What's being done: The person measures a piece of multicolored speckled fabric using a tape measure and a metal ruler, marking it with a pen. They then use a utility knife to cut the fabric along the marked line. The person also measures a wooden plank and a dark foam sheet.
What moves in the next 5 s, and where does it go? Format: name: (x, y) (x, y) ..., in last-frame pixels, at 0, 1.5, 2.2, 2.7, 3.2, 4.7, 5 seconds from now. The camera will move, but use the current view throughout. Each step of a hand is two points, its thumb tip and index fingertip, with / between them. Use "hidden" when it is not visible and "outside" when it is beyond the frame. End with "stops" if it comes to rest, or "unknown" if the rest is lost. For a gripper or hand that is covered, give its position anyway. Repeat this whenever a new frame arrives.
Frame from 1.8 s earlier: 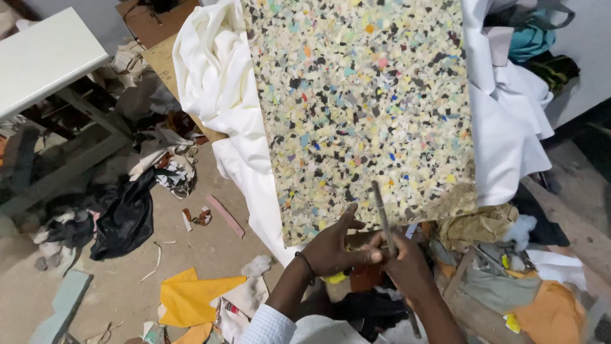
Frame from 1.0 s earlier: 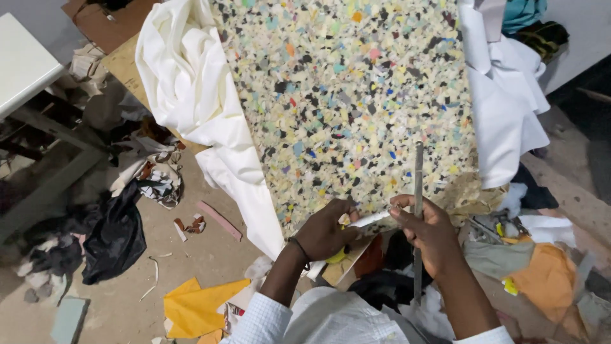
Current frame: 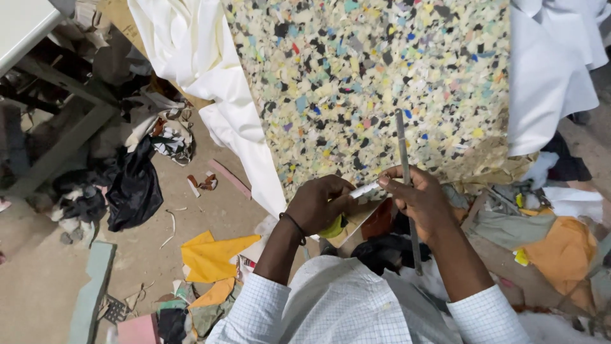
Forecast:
yellow tape measure: (331, 226) (300, 229) (297, 235) (300, 235) (299, 235) (295, 234) (292, 224)
thin metal hacksaw blade: (409, 191) (392, 187) (402, 186) (379, 199) (392, 190) (437, 185) (454, 192)
left hand: (350, 197)/(351, 200) (319, 200)/(317, 199) (312, 209)/(310, 210) (314, 208)/(312, 211) (316, 209)/(312, 210) (316, 210)/(312, 210) (310, 203)/(305, 197)
right hand: (382, 179)/(384, 178) (382, 158)/(371, 174) (397, 158)/(393, 168) (371, 175)/(367, 186) (385, 169)/(379, 178) (437, 162)/(438, 167) (453, 168)/(453, 170)

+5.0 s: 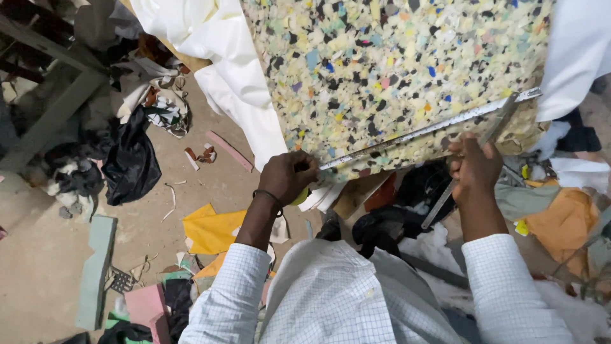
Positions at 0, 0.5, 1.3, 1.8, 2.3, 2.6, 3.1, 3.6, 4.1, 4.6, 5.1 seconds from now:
yellow tape measure: (299, 195) (269, 182) (269, 179) (269, 182) (270, 177) (270, 177) (270, 178) (267, 182) (365, 182) (540, 187) outside
thin metal hacksaw blade: (470, 161) (464, 133) (445, 120) (444, 120) (465, 129) (462, 143) (449, 147) (459, 141) (511, 154) outside outside
left hand: (318, 173)/(313, 167) (288, 157)/(282, 159) (283, 158)/(283, 155) (286, 163)/(284, 159) (289, 157)/(283, 155) (289, 155)/(283, 154) (290, 157)/(283, 157) (290, 161)/(286, 160) (395, 161)/(386, 157) (566, 154)/(556, 162) outside
right hand: (471, 135)/(470, 138) (440, 116)/(452, 109) (417, 116)/(439, 103) (416, 121)/(436, 107) (441, 119)/(453, 113) (444, 122)/(459, 122) (438, 121)/(437, 125) (444, 116)/(447, 124) (496, 129)/(489, 138) outside outside

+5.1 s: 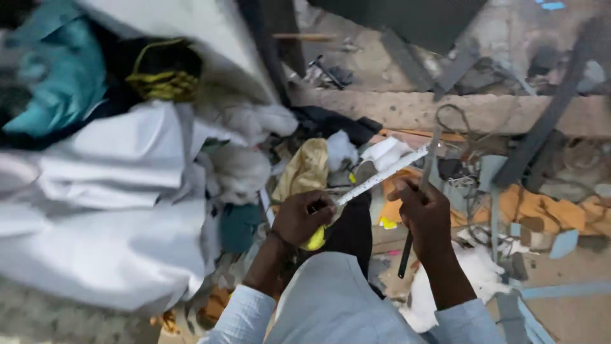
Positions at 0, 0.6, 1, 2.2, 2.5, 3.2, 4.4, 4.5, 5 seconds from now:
yellow tape measure: (314, 238) (514, 31) outside outside outside outside outside stops
thin metal hacksaw blade: (419, 203) outside outside outside outside outside stops
left hand: (334, 208)/(333, 206) (550, 10)/(545, 10) outside outside outside outside outside outside outside
right hand: (400, 183)/(396, 183) outside outside outside outside outside outside outside outside

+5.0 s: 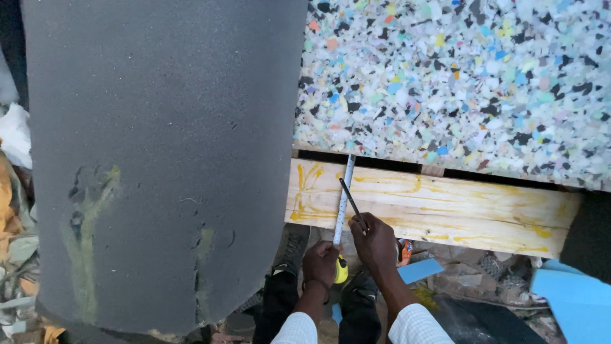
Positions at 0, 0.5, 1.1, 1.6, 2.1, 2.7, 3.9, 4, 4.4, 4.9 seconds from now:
yellow tape measure: (340, 269) (342, 267) (341, 264) (343, 261) (345, 262) (346, 263) (344, 258) stops
thin metal hacksaw blade: (363, 224) (363, 222) (367, 223) (374, 222) stops
left hand: (338, 248)/(340, 248) (341, 243)/(341, 242) (338, 242)/(342, 241) (338, 238)/(341, 234) stops
right hand: (352, 222)/(353, 224) (351, 221)/(352, 221) (355, 223)/(356, 224) (361, 222)/(361, 223) stops

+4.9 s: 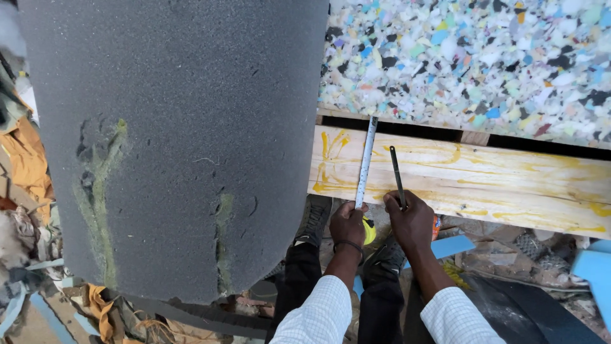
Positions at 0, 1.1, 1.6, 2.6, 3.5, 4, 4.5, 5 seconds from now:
yellow tape measure: (368, 230) (496, 271) (538, 262) (544, 259) (472, 293) (463, 279) outside outside
thin metal hacksaw blade: (402, 198) outside outside outside outside outside (504, 311) outside
left hand: (360, 209)/(365, 203) (499, 249)/(496, 245) (537, 239)/(537, 231) (538, 236)/(545, 227) (480, 272)/(491, 264) (474, 246)/(481, 236) (419, 332)/(425, 319) outside
right hand: (389, 197)/(387, 198) outside outside outside outside outside (465, 309)/(450, 319) outside

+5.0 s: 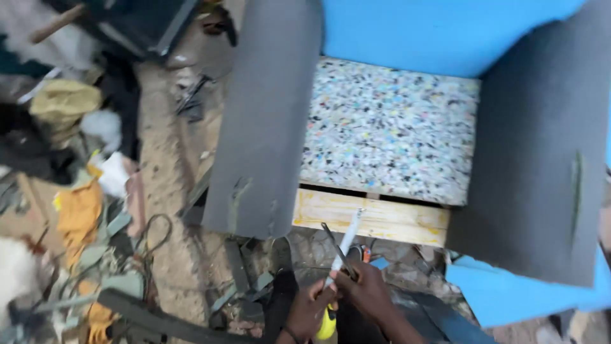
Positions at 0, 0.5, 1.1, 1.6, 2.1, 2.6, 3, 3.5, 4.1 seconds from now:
yellow tape measure: (327, 323) (290, 290) (223, 252) (159, 306) outside outside outside outside outside
thin metal hacksaw blade: (350, 270) (344, 247) (272, 230) (204, 245) outside outside outside outside outside
left hand: (334, 284)/(333, 301) (298, 251)/(295, 260) (222, 213)/(223, 218) (153, 256)/(178, 228) outside outside outside outside outside
right hand: (332, 271)/(345, 282) (328, 243)/(328, 254) (263, 225)/(263, 235) (197, 260)/(203, 257) outside outside outside outside outside

